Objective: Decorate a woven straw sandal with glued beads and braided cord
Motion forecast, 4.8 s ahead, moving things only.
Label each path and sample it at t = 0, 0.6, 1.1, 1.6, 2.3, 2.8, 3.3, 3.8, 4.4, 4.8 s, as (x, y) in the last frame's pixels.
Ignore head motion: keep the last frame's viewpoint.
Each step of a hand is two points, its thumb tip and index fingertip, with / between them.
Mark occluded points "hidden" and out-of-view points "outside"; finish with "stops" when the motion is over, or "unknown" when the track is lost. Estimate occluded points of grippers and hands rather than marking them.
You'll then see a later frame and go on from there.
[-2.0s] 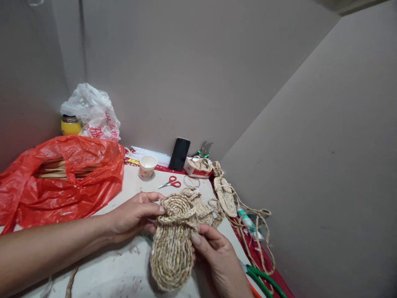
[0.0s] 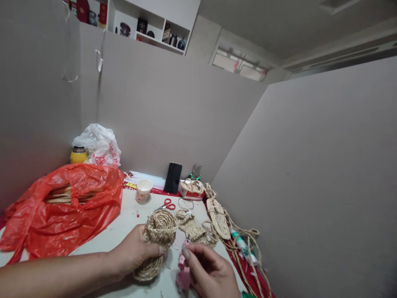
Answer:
woven straw sandal with braided strap: (156, 243) (156, 255) (156, 248) (164, 250) (161, 248) (172, 252) (170, 254) (171, 258) (166, 262) (165, 272)
left hand: (169, 253)/(169, 245) (169, 265)/(174, 252) (167, 260)/(173, 249) unknown
right hand: (182, 249)/(182, 255) (173, 260)/(167, 262) (191, 253)/(187, 246) (176, 249)/(171, 254) (172, 248)/(170, 255) (184, 244)/(179, 249) (182, 247)/(177, 254) (183, 243)/(177, 254) (181, 251)/(191, 222) (185, 257)/(180, 236)

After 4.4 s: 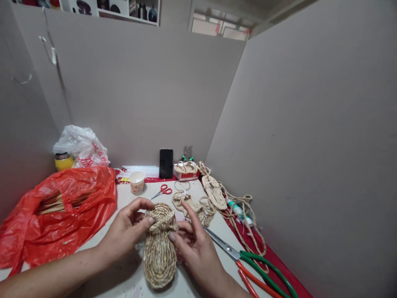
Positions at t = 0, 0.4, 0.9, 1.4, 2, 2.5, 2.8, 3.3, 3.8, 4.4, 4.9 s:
woven straw sandal with braided strap: (160, 246) (158, 256) (151, 265) (150, 269) (149, 265) (153, 263) (154, 259) (151, 264) stops
left hand: (154, 218)/(154, 210) (158, 225)/(159, 225) (161, 226)/(159, 229) (162, 230)/(161, 233) (160, 231)/(160, 229) (164, 245)/(164, 228) (163, 243)/(165, 229) (163, 236)/(164, 228) (160, 234)/(160, 228) (163, 240)/(163, 236) (159, 240)/(156, 241)
right hand: (173, 233)/(182, 204) (176, 238)/(169, 220) (176, 241)/(166, 241) (170, 245)/(167, 250) (170, 245)/(165, 246) (171, 242)/(168, 248) (168, 246)/(168, 252) (166, 244)/(167, 253) (168, 243)/(168, 250) (169, 250)/(167, 254) unknown

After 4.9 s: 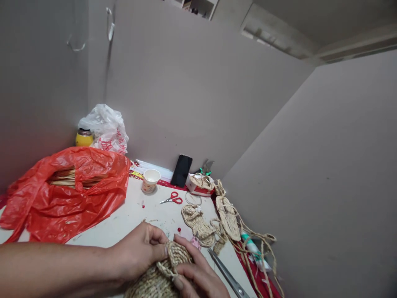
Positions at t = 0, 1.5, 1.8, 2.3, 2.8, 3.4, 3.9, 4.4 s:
woven straw sandal with braided strap: (159, 276) (152, 286) (151, 289) (155, 279) (154, 262) stops
left hand: (175, 256)/(169, 255) (176, 252)/(171, 250) (174, 247)/(168, 251) (173, 235)/(166, 240) (166, 216)/(158, 226) (158, 187)/(150, 195) (153, 189)/(148, 195) (166, 205)/(156, 210)

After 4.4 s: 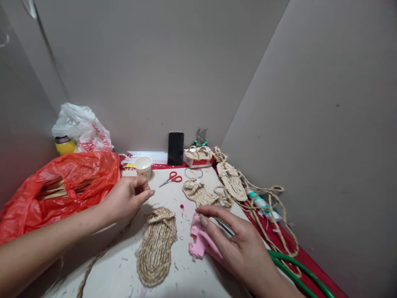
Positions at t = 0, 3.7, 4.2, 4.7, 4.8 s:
woven straw sandal with braided strap: (157, 246) (165, 259) (165, 252) (162, 245) (161, 246)
pink hot glue gun: (203, 242) hidden hidden (204, 266) (204, 266)
left hand: (153, 190)/(144, 198) (163, 227)/(164, 231) (163, 222)/(162, 225) (161, 217)/(158, 219) (160, 217)/(157, 218)

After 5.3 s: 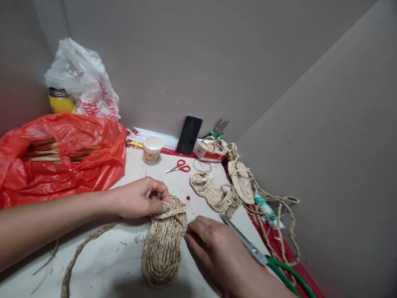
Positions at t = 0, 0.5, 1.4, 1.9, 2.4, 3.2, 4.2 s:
woven straw sandal with braided strap: (165, 240) (164, 247) (163, 252) (164, 253) stops
small silvery bead: hidden (194, 219) (174, 221) (174, 222) (173, 221) hidden hidden
left hand: (168, 210)/(167, 209) (167, 217)/(170, 217) (167, 225)/(172, 225) (167, 226)/(172, 226) (167, 227)/(171, 224) (171, 228)/(171, 226) (178, 224)/(172, 229)
right hand: (189, 232)/(193, 245) (201, 219)/(202, 233) (182, 220)/(185, 233) (183, 221)/(185, 233) (182, 222)/(184, 234) (188, 224)/(182, 230) (185, 236)/(186, 247)

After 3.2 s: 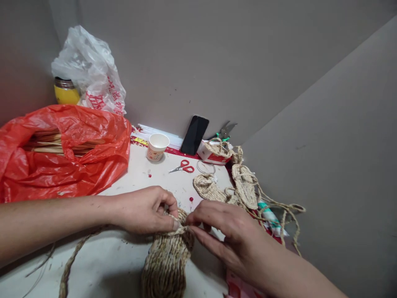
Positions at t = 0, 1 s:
left hand: (176, 230)/(176, 227) (184, 226)/(177, 231)
right hand: (194, 227)/(188, 233) (190, 238)/(189, 250)

